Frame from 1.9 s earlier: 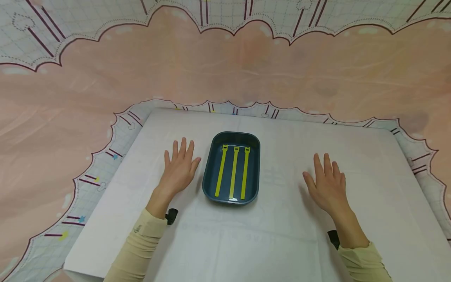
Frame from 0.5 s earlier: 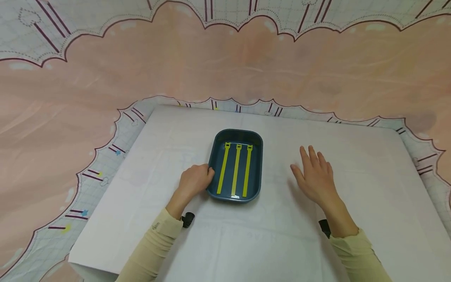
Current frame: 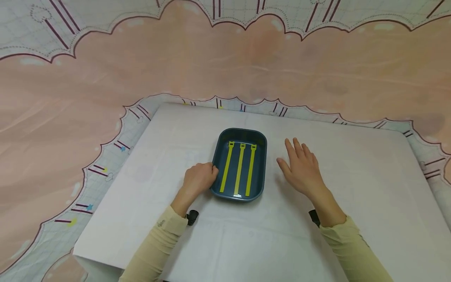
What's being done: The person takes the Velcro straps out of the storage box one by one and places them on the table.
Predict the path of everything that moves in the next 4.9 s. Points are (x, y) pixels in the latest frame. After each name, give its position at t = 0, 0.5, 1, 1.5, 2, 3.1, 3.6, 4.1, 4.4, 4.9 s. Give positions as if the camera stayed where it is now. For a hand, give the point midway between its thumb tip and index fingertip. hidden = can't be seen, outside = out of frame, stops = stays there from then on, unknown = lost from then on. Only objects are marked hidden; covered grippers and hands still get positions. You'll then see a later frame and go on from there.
right hand: (278, 150) (259, 147) (237, 151) (223, 159) (220, 164) (220, 168) (220, 167) (218, 169) stops

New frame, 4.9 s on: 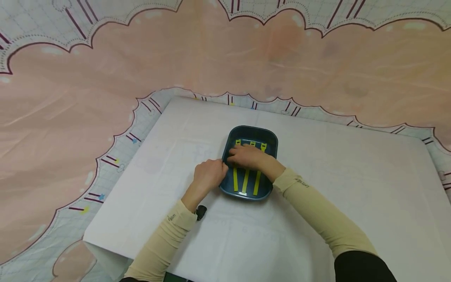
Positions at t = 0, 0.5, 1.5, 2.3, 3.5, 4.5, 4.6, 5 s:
yellow Velcro strap: (235, 165) (236, 165) (236, 164) (239, 154) (248, 149) (260, 147) (261, 146) (267, 144)
right hand: (226, 165) (226, 164) (227, 162) (230, 158) (241, 150) (250, 146) (252, 146) (259, 141)

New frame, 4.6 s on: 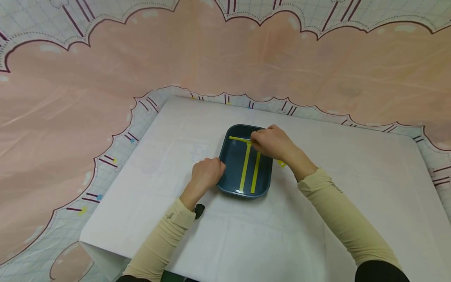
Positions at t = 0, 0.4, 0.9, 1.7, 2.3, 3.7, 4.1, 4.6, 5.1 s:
yellow Velcro strap: (258, 145) (264, 142) (274, 141) (288, 150) (288, 162) (282, 170) stops
right hand: (249, 144) (256, 140) (266, 138) (283, 146) (284, 157) (280, 164) (281, 165) (284, 164) (284, 158)

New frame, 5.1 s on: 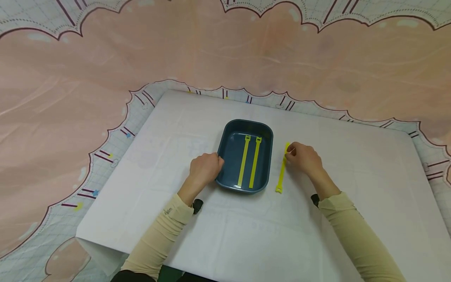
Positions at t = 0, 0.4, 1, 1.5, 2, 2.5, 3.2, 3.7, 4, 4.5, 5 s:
right hand: (283, 154) (280, 143) (271, 138) (259, 140) (251, 143) (246, 148) (238, 156) (237, 161) (237, 162) (235, 161) (232, 161)

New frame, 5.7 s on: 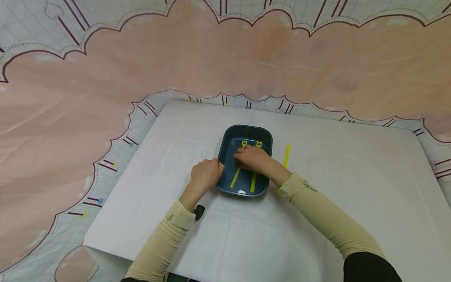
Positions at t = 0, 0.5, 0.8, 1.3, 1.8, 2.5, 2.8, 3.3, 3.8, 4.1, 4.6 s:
yellow Velcro strap: (240, 164) (241, 164) (243, 160) (249, 151) (258, 144) (282, 141) (292, 141) (300, 143) (303, 156) (304, 166) (303, 170)
right hand: (233, 165) (233, 162) (234, 158) (242, 151) (249, 141) (274, 140) (284, 140) (294, 142) (297, 150) (298, 156) (298, 159)

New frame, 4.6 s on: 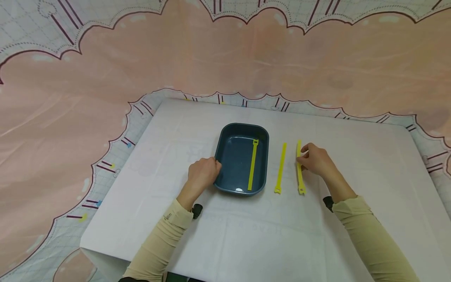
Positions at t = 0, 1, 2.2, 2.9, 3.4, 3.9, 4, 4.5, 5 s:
right hand: (294, 156) (290, 159) (293, 160) (280, 148) (265, 141) (253, 146) (252, 146) (247, 149) (244, 155)

